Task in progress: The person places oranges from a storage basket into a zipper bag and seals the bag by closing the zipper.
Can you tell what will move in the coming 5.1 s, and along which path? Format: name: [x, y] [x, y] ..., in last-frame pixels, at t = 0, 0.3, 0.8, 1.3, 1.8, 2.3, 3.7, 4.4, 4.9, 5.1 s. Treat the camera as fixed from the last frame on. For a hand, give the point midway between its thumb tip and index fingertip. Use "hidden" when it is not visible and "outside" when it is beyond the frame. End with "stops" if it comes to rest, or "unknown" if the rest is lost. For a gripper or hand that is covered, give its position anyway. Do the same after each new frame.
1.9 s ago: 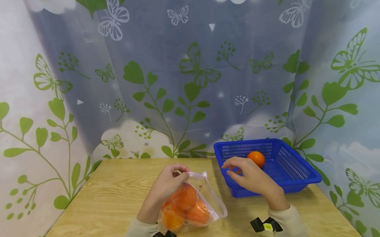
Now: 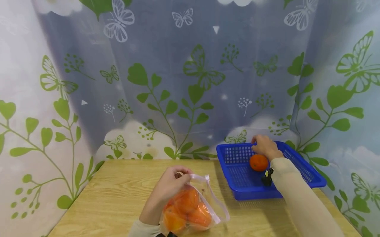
orange: [258, 163] [258, 163] [258, 162] [258, 159] [255, 154] [252, 152] [235, 168] [223, 185] [216, 192] [215, 193]
right hand: [250, 144] [251, 147] [250, 157] [249, 156] [247, 150] [243, 148] [229, 163] [218, 180] [213, 186] [211, 188]

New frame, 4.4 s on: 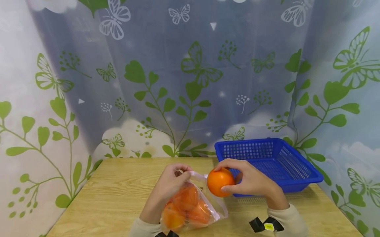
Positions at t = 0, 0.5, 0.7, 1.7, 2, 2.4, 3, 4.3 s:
clear zipper bag of oranges: [190, 204] [190, 204] [190, 204] [189, 202] [188, 201] [187, 201] [183, 201] [191, 207]
orange: [220, 182] [214, 188] [213, 190] [207, 188] [205, 188] [202, 190] [197, 190] [199, 210]
left hand: [193, 170] [193, 171] [194, 171] [192, 168] [191, 167] [191, 165] [184, 161] [187, 164]
right hand: [217, 177] [211, 184] [210, 185] [204, 185] [200, 185] [199, 186] [198, 186] [203, 179]

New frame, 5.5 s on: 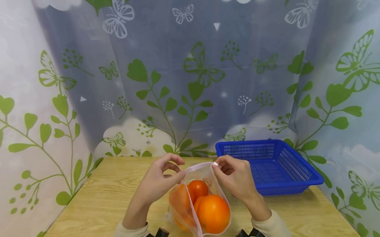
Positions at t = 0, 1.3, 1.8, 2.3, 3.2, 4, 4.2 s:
clear zipper bag of oranges: [198, 203] [200, 189] [200, 179] [197, 188] [197, 184] [192, 182] [195, 182]
orange: [213, 213] [207, 202] [205, 184] [198, 169] [204, 168] [200, 166] [208, 169]
left hand: [187, 167] [193, 219] [183, 186] [168, 164] [162, 156] [156, 155] [164, 152]
right hand: [213, 164] [216, 157] [220, 152] [225, 152] [228, 154] [223, 154] [223, 153]

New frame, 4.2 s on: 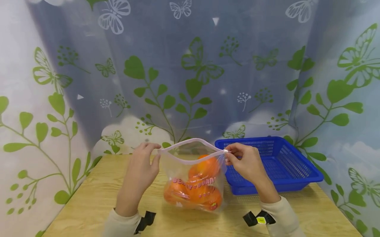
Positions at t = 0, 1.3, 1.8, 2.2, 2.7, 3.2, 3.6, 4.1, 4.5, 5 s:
clear zipper bag of oranges: [194, 180] [203, 185] [203, 186] [201, 183] [199, 182] [198, 181] [197, 181] stops
left hand: [162, 151] [222, 148] [217, 147] [210, 148] [206, 149] [200, 150] [196, 152] [196, 154] [187, 151] [178, 151]

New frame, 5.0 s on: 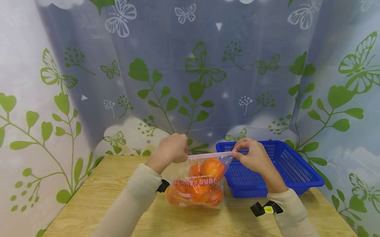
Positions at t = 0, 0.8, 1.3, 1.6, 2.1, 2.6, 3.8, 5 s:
left hand: [180, 152] [179, 156] [175, 155] [172, 155] [166, 154] [163, 153] [177, 162] [177, 166]

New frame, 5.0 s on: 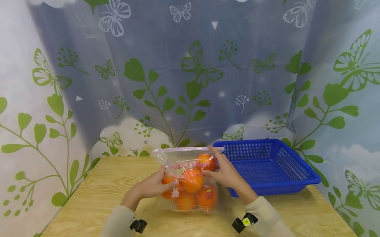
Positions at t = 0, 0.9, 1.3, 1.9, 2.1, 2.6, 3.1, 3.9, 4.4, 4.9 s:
clear zipper bag of oranges: [189, 181] [182, 196] [182, 196] [184, 197] [184, 197] [183, 197] [184, 200] [183, 199] [182, 200] [171, 196]
orange: [206, 163] [197, 173] [197, 175] [194, 174] [192, 175] [192, 174] [192, 178] [194, 178] [194, 181] [183, 177]
left hand: [174, 167] [167, 173] [160, 171] [186, 168] [183, 167] [180, 169] [181, 177] [184, 181] [186, 188] [173, 185]
right hand: [204, 157] [197, 168] [199, 168] [192, 168] [191, 170] [190, 171] [191, 175] [191, 179] [192, 186] [181, 182]

